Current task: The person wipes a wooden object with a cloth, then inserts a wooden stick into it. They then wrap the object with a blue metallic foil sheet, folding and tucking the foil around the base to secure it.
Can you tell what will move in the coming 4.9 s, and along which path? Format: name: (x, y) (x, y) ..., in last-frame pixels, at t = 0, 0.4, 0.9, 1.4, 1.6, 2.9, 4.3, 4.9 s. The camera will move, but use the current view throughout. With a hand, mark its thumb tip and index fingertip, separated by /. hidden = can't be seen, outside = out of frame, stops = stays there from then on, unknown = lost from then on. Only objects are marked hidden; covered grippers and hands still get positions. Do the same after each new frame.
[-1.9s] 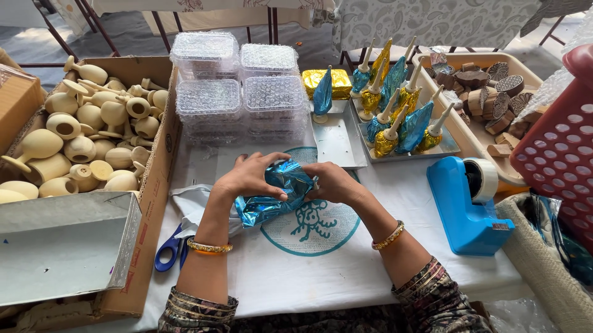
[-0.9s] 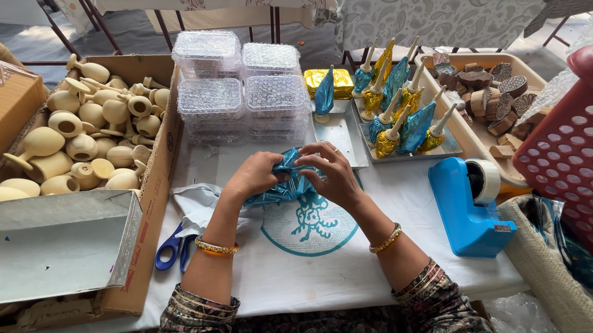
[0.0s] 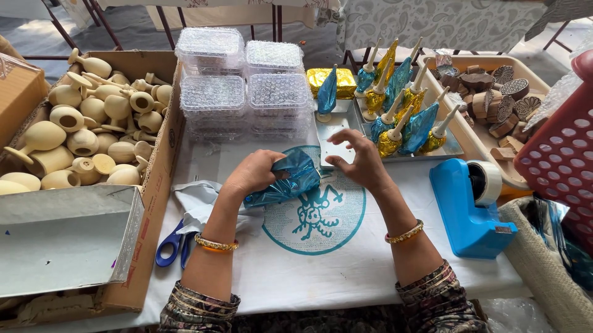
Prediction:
blue metallic foil sheet: (285, 180) (290, 185) (292, 199) (303, 190) (300, 189) (283, 171) (284, 190) (281, 182)
left hand: (286, 178)/(290, 167) (296, 189)/(299, 171) (305, 185)/(310, 177) (304, 210)/(312, 175) (298, 187)/(307, 164) (301, 202)/(302, 186) (287, 192)/(296, 175) (308, 212)/(302, 193)
right hand: (325, 163)/(330, 147) (307, 201)/(298, 141) (319, 228)/(302, 205) (323, 222)/(313, 199) (314, 204)/(312, 164) (311, 194)/(314, 156) (302, 215)/(299, 169) (307, 213)/(314, 153)

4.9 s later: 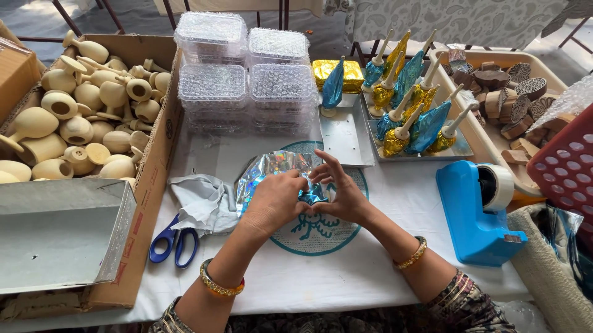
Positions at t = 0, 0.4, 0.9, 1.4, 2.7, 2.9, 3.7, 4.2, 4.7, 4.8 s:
left hand: (308, 212)/(302, 192) (299, 208)/(303, 194) (299, 214)/(306, 192) (304, 210)/(308, 190) (306, 202)/(305, 189) (305, 205)/(304, 185) (305, 202)/(306, 193) (304, 188)/(304, 191) stops
right hand: (307, 213)/(317, 152) (310, 166)/(316, 125) (313, 164)/(304, 129) (323, 172)/(314, 124) (314, 197)/(304, 149) (312, 196)/(301, 155) (315, 197)/(304, 158) (312, 194)/(305, 160) (315, 188)/(303, 163) (315, 188)/(303, 164)

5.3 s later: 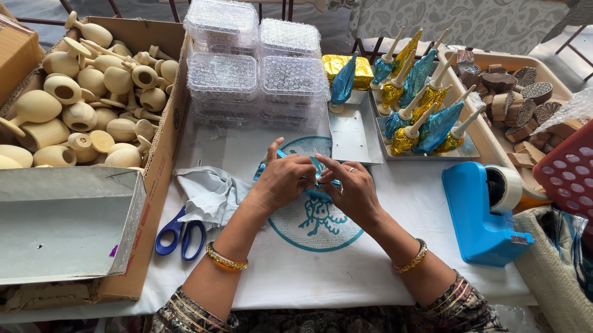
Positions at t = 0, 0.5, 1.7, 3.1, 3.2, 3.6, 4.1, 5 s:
right hand: (320, 186)/(317, 157) (316, 188)/(318, 153) (317, 186)/(315, 162) (322, 180)/(327, 152) (324, 179)/(328, 156) (334, 182)/(332, 177) (327, 184)/(324, 178) (318, 179)/(326, 170)

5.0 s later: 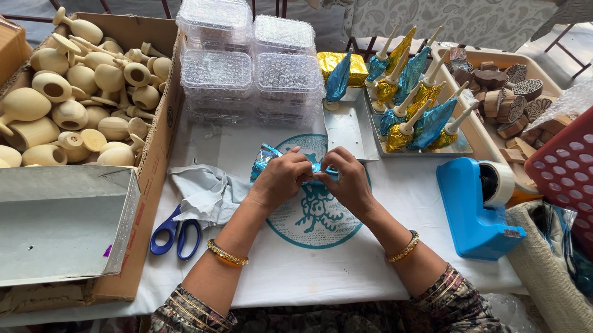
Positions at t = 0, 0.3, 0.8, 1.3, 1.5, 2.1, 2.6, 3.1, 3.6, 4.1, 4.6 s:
blue metallic foil sheet: (289, 166) (288, 168) (287, 166) (292, 168) (292, 169) (289, 175) stops
left hand: (309, 171)/(308, 178) (308, 170)/(308, 178) (309, 170)/(308, 178) (311, 176)/(318, 153) (309, 176)/(322, 150) (311, 183)/(319, 168) (307, 192)/(322, 176) (307, 190)/(323, 179) (309, 193)/(324, 177) (304, 190)/(329, 172) (311, 190)/(326, 162)
right hand: (315, 175)/(323, 166) (316, 178)/(316, 173) (318, 177)/(316, 171) (311, 190)/(316, 159) (314, 189)/(316, 159) (330, 183)/(331, 175) (336, 184)/(332, 176) (342, 175)/(333, 170) (329, 195)/(330, 173) (333, 182)/(333, 179) (327, 191)/(335, 174)

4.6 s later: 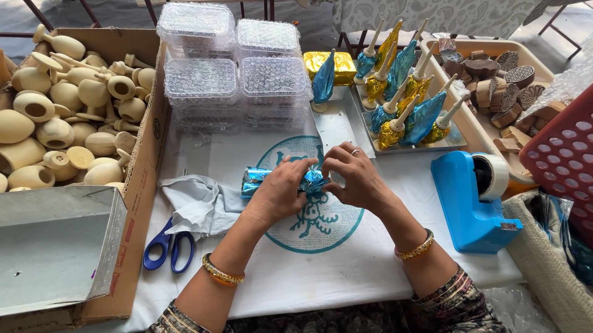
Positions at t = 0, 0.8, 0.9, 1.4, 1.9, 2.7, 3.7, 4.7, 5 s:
left hand: (303, 191)/(316, 162) (303, 191)/(316, 164) (304, 190)/(318, 166) (305, 191)/(316, 177) (305, 190)/(316, 177) (307, 194)/(316, 180) (313, 185)/(312, 170) (313, 182)/(313, 173) (304, 174)/(302, 173)
right hand: (320, 191)/(325, 174) (321, 178)/(317, 166) (320, 179)/(320, 171) (323, 184)/(322, 179) (319, 180)/(319, 177) (321, 181)/(325, 178) (316, 174)/(317, 173) (318, 177)/(318, 173) (316, 178)/(311, 155)

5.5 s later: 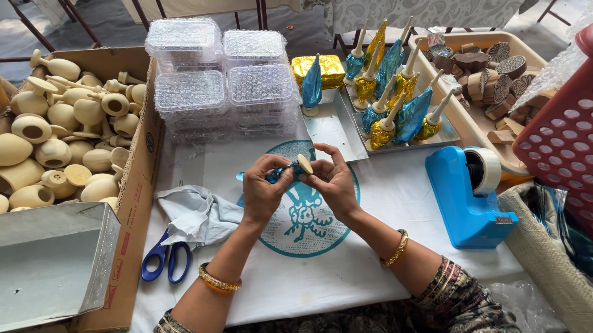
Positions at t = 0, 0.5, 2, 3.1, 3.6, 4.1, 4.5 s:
blue metallic foil sheet: (272, 177) (273, 179) (269, 198) stops
left hand: (291, 170)/(289, 167) (293, 170)/(292, 170) (300, 185)/(296, 188) (299, 188)/(295, 189) (298, 188)/(298, 188) (295, 189)/(296, 188) (301, 194)/(298, 175)
right hand: (303, 179)/(313, 147) (308, 175)/(320, 153) (300, 190)/(307, 188) stops

